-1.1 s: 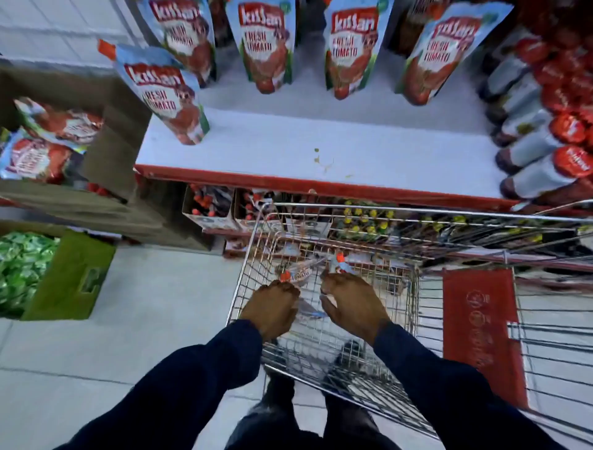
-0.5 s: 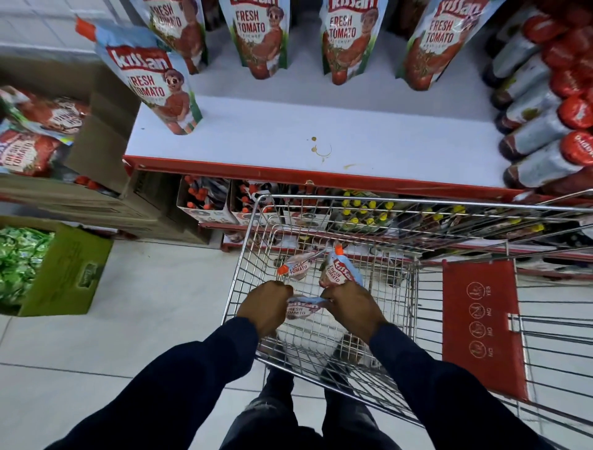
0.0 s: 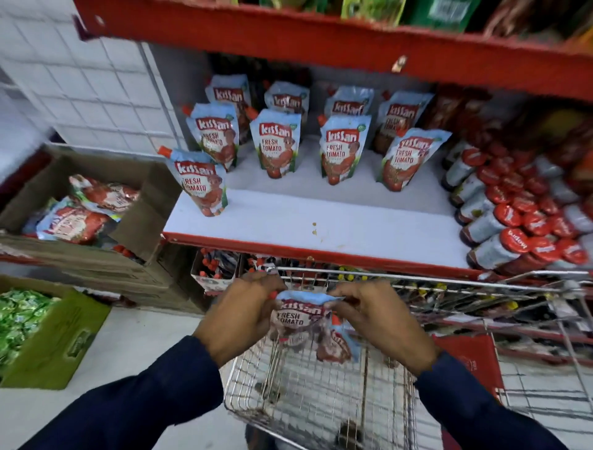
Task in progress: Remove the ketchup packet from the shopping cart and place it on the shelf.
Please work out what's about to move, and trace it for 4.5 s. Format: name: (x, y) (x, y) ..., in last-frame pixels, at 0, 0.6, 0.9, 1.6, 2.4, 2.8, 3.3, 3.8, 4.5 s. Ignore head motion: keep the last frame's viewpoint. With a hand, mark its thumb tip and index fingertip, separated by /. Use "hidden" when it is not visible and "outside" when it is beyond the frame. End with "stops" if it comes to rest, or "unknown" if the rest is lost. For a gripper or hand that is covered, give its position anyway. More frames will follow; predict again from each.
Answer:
Kissan tomato ketchup pouch: (299, 316) (270, 199) (267, 187) stops
Kissan tomato ketchup pouch: (295, 341) (295, 341) (295, 341) (295, 341) (295, 341) (302, 333) (304, 333) (331, 256) (346, 199)
left hand: (275, 300)/(288, 290) (248, 175)/(254, 161) (247, 163)/(256, 150) (253, 165)/(256, 141) (297, 342)/(296, 303) (274, 345)/(293, 327) (278, 329)/(294, 315) (307, 235)/(320, 225) (324, 173)/(338, 167)
right hand: (326, 302)/(323, 300) (294, 177)/(295, 179) (288, 168)/(291, 171) (286, 173)/(290, 148) (325, 337)/(325, 296) (329, 346)/(317, 328) (330, 312)/(320, 311) (370, 226)/(360, 226) (385, 173)/(376, 171)

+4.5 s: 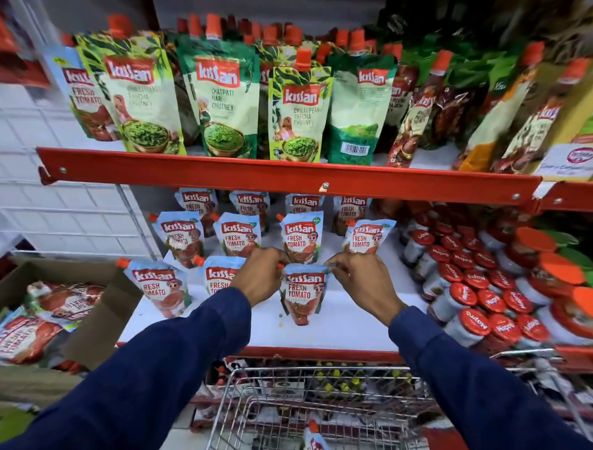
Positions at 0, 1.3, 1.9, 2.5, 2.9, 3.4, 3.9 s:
Kissan tomato ketchup pouch: (315, 439) (315, 439) outside (341, 436) (368, 361) (387, 305) (382, 297)
left hand: (276, 272)/(291, 263) (301, 441)/(310, 385) (300, 446)/(319, 432) (318, 419)/(329, 413) (346, 343)/(356, 333) (367, 284)/(373, 275) (361, 280)/(371, 271)
right hand: (335, 266)/(327, 264) (334, 436)/(352, 392) outside (372, 414)/(369, 422) (402, 333)/(395, 330) (421, 278)/(417, 280) (413, 272)/(407, 273)

